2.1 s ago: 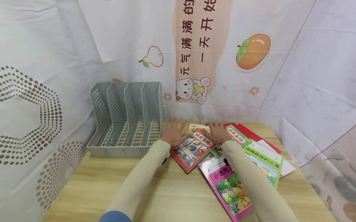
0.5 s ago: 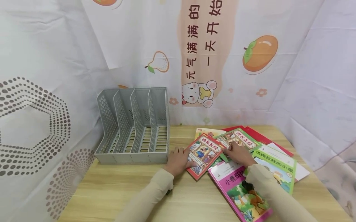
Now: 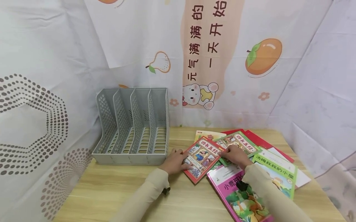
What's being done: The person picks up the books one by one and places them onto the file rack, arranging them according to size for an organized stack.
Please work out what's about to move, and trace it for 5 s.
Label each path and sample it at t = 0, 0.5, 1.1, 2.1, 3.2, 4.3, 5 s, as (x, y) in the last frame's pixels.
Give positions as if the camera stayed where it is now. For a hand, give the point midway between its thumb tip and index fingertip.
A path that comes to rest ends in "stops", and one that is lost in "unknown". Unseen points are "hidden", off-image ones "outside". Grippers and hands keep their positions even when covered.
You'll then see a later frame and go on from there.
small red book: (201, 158) (201, 159) (201, 158) (218, 149) (214, 153) (199, 142) (182, 133)
left hand: (195, 161) (193, 160) (190, 155) (192, 150) (205, 165) (200, 158) (185, 149)
right hand: (227, 156) (221, 158) (218, 156) (238, 146) (232, 146) (227, 147) (220, 146)

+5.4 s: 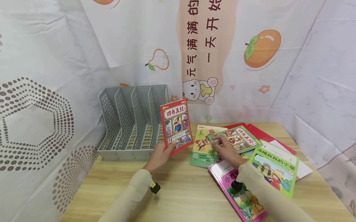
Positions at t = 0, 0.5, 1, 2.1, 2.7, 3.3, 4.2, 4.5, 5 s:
small red book: (177, 126) (165, 123) (157, 123) (143, 123) (140, 125) (139, 126) (129, 125) (124, 125) (112, 123)
left hand: (179, 143) (169, 140) (162, 141) (149, 143) (146, 142) (145, 143) (135, 144) (130, 145) (121, 142)
right hand: (216, 141) (206, 143) (199, 147) (181, 153) (173, 151) (169, 151) stops

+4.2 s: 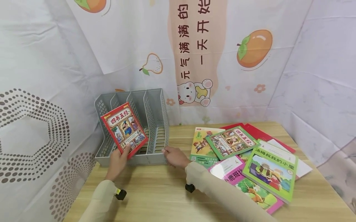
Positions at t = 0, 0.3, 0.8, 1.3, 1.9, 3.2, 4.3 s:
small red book: (125, 130) (119, 131) (107, 129) (101, 128) (95, 127) (104, 129) (106, 124)
left hand: (131, 149) (126, 150) (117, 148) (111, 146) (102, 147) (103, 146) (105, 138)

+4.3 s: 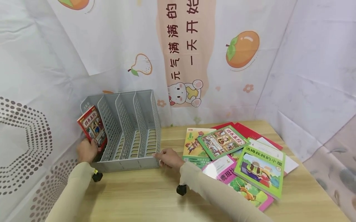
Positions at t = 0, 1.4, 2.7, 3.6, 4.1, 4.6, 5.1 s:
left hand: (92, 142) (110, 138) (162, 143) (188, 152) (197, 156) (199, 162) (199, 164)
right hand: (158, 159) (160, 157) (193, 147) (225, 142) (241, 143) (243, 148) (245, 142)

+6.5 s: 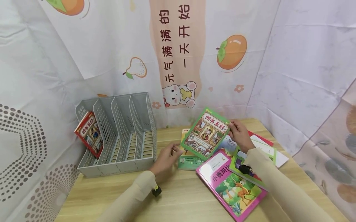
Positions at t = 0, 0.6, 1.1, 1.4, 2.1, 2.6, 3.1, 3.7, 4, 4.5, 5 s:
small green book: (206, 134) (198, 140) (192, 138) (186, 133) (174, 130) (161, 125) (149, 124) (136, 125) (133, 127) (128, 128) (124, 128)
left hand: (185, 149) (193, 159) (185, 160) (181, 157) (172, 154) (162, 150) (152, 150) (143, 151) (140, 153) (136, 152) (133, 154)
right hand: (232, 124) (220, 125) (217, 127) (215, 130) (204, 138) (199, 140) (191, 145) (186, 152) (182, 155) (175, 158) (164, 161)

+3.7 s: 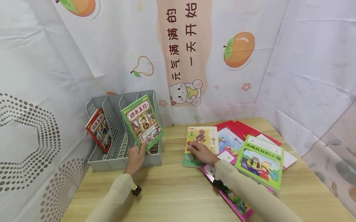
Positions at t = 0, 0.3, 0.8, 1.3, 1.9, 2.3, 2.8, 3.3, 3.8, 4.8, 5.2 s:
small green book: (143, 122) (140, 124) (135, 124) (132, 125) (130, 126) (130, 126) (127, 127) (118, 128) (110, 128) (92, 130) (86, 130)
left hand: (149, 148) (147, 149) (142, 149) (140, 150) (138, 150) (139, 151) (135, 151) (127, 152) (119, 152) (102, 153) (96, 153)
right hand: (191, 149) (188, 152) (181, 155) (170, 157) (162, 154) stops

